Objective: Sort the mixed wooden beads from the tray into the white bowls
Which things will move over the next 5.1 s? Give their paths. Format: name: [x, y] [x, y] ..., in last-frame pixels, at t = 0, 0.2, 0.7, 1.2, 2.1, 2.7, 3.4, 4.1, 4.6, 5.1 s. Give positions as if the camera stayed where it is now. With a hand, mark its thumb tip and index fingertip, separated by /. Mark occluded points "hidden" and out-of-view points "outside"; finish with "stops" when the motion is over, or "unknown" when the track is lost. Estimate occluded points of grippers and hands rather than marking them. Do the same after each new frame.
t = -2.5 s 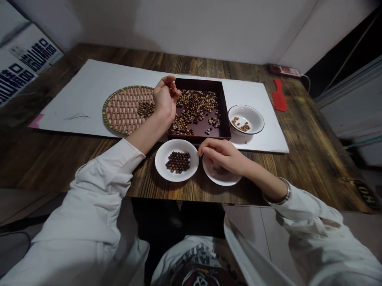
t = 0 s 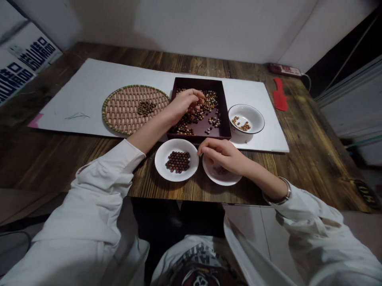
left hand: [198, 101]/[202, 97] [207, 113]/[211, 114] [211, 119]/[214, 121] [213, 122]/[215, 128] [207, 138]/[215, 137] [202, 139]/[211, 140] [208, 139]/[209, 142] [211, 137]/[214, 140] [212, 136]/[215, 138] [211, 141]/[214, 142]

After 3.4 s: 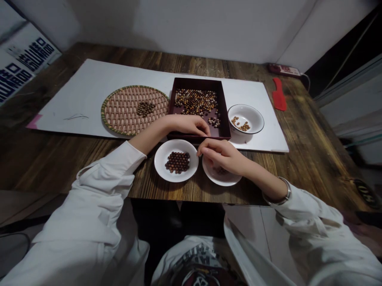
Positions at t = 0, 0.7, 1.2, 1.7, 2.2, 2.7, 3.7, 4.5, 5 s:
left hand: [207, 140]/[209, 143] [210, 138]/[214, 140] [212, 136]/[215, 138] [211, 142]/[213, 142] [209, 145]/[210, 145] stops
right hand: [200, 150]/[197, 157] [200, 150]/[197, 157] [200, 150]/[197, 157] [201, 150]/[197, 157] [201, 151]/[198, 158] [202, 159]/[200, 162] [202, 156]/[199, 160] stops

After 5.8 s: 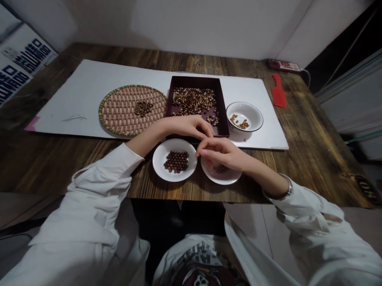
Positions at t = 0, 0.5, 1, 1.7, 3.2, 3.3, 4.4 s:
left hand: [211, 145]/[211, 144] [210, 144]/[211, 145] [209, 147]/[210, 145] [208, 147]/[211, 145] [217, 140]/[212, 145] [218, 142]/[211, 145] [215, 136]/[214, 141]

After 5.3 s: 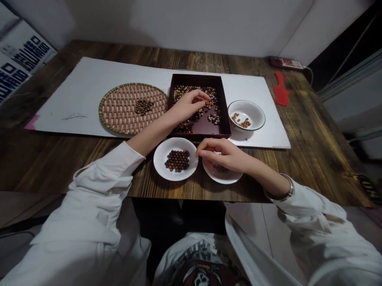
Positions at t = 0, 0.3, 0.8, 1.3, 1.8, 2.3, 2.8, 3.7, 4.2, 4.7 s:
left hand: [204, 104]/[210, 102] [202, 103]/[209, 99] [202, 122]/[203, 111] [204, 123]/[206, 117] [204, 124]/[206, 118] [201, 123]/[206, 118] [199, 120]/[204, 117] stops
right hand: [198, 153]/[197, 158] [198, 153]/[196, 158] [198, 153]/[197, 158] [197, 154]/[196, 158] [196, 154]/[196, 159] [198, 150]/[197, 154] [199, 149]/[196, 150] stops

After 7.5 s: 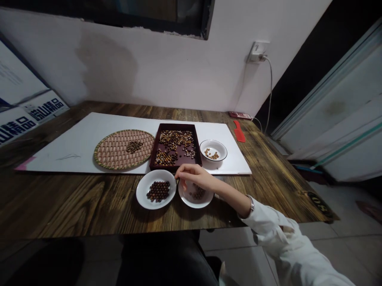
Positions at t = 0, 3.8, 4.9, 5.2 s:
right hand: [177, 175]/[176, 179] [177, 160]/[172, 157] [176, 143]/[177, 146] [180, 143]/[177, 145]

